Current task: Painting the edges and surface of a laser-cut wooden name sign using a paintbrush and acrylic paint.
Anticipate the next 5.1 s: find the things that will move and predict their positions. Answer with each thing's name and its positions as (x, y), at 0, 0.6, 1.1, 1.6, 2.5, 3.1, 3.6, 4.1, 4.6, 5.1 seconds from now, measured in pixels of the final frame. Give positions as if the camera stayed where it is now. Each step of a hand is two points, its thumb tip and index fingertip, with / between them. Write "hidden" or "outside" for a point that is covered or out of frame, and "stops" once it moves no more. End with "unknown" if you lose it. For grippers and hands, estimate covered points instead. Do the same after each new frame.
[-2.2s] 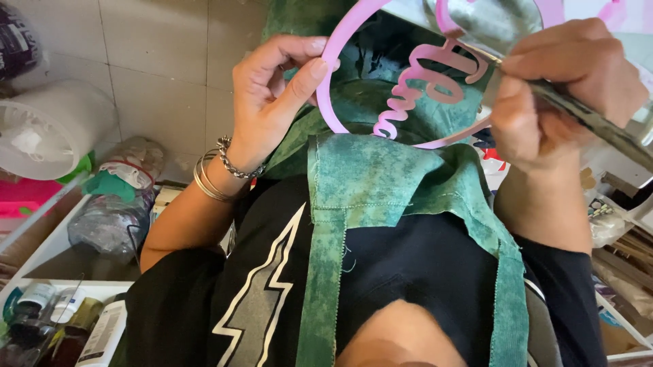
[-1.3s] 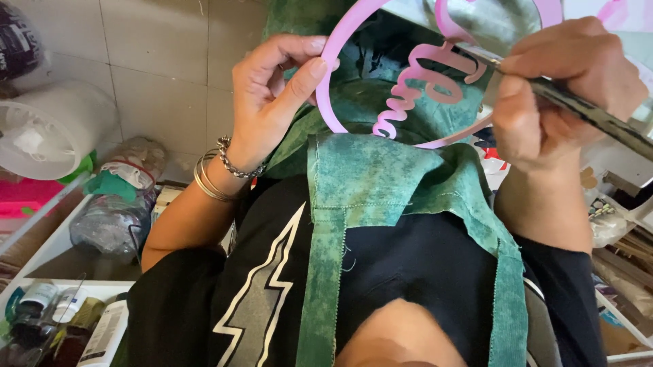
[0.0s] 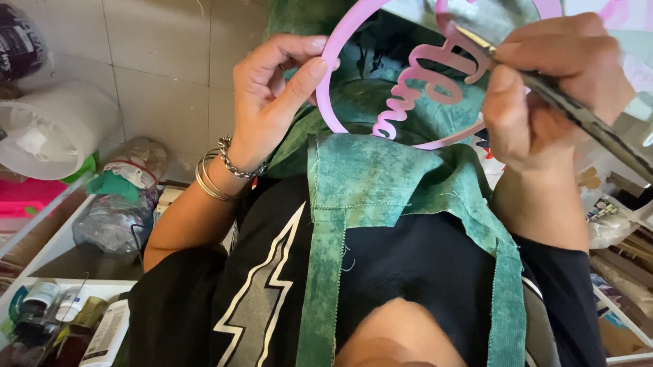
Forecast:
pink round "Alma" name sign: (435, 53) (432, 53) (431, 55) (432, 54) (434, 53) (432, 53) (416, 39) (422, 45) (446, 37) (449, 38)
paint-stained dark-handled paintbrush: (556, 98) (487, 167) (486, 171) (488, 170) (495, 184) outside outside outside (543, 172) (505, 152)
left hand: (320, 68)/(324, 48) (318, 68)/(322, 49) (319, 69)/(323, 50) (318, 69)/(322, 49) (317, 69)/(322, 50) (335, 127)/(341, 105) (316, 109)/(305, 103) (319, 111)/(310, 104) (325, 107)/(319, 102) (327, 108)/(322, 101)
right hand: (507, 82)/(522, 76) (453, 132)/(463, 113) (443, 132)/(452, 116) (447, 121)/(453, 113) (465, 135)/(468, 127) (643, 130)/(646, 123) outside (651, 73)/outside (516, 142)/(518, 137) (467, 107)/(467, 133)

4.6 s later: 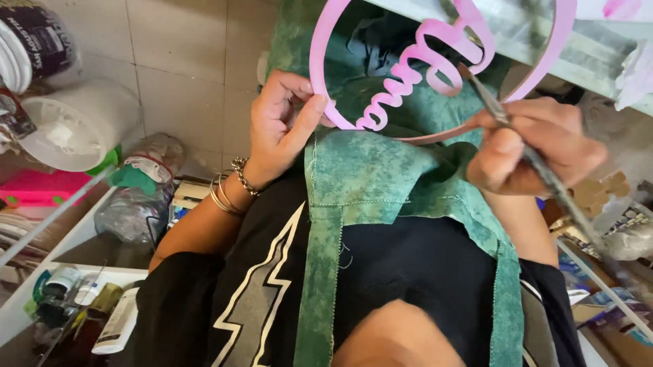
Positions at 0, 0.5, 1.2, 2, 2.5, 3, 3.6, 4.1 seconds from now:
paint-stained dark-handled paintbrush: (543, 171) (501, 149) (505, 160) (501, 176) (483, 167) (481, 166) (474, 171) (486, 180)
right hand: (514, 140)/(518, 135) (460, 103)/(465, 130) (461, 101)/(474, 137) (461, 135)/(468, 126) (446, 124)/(459, 113) (443, 117)/(446, 111) (437, 122)/(441, 116) (446, 138)/(454, 127)

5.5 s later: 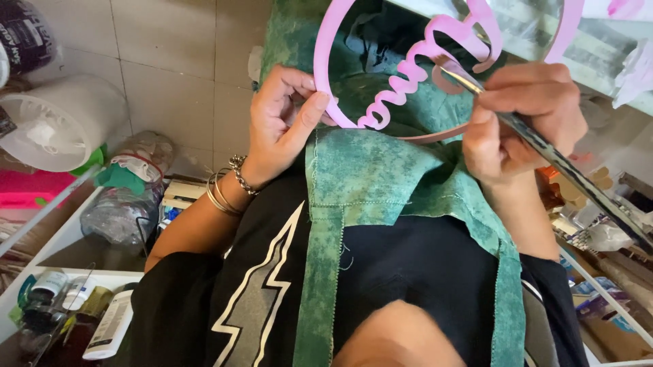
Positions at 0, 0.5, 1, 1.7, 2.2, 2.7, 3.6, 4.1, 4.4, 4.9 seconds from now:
pink round "Alma" name sign: (450, 26) (449, 26) (449, 24) (452, 26) (436, 31) (437, 29) (445, 28) stops
paint-stained dark-handled paintbrush: (548, 153) (502, 158) (500, 165) (533, 176) outside outside (478, 163) (482, 163) (483, 163) (494, 157)
right hand: (483, 106)/(480, 111) (454, 111)/(457, 104) (453, 122)/(453, 119) (499, 128)/(504, 125) outside (648, 75)/outside (450, 119)/(457, 110) (448, 116)/(447, 111) (448, 118)/(453, 109) (451, 112)/(453, 120)

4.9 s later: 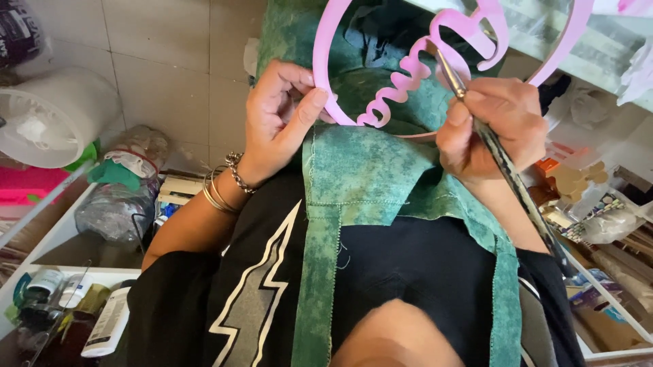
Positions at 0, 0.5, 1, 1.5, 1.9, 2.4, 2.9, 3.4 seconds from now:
paint-stained dark-handled paintbrush: (499, 156) (498, 161) (482, 171) (468, 174) (458, 176) (468, 178) (459, 178) (458, 182)
right hand: (457, 110)/(457, 117) (457, 117)/(458, 124) (444, 126)/(450, 115) (433, 130)/(440, 118) (424, 135)/(431, 123) (435, 131)/(436, 125) (427, 135)/(440, 128) (427, 139)/(441, 134)

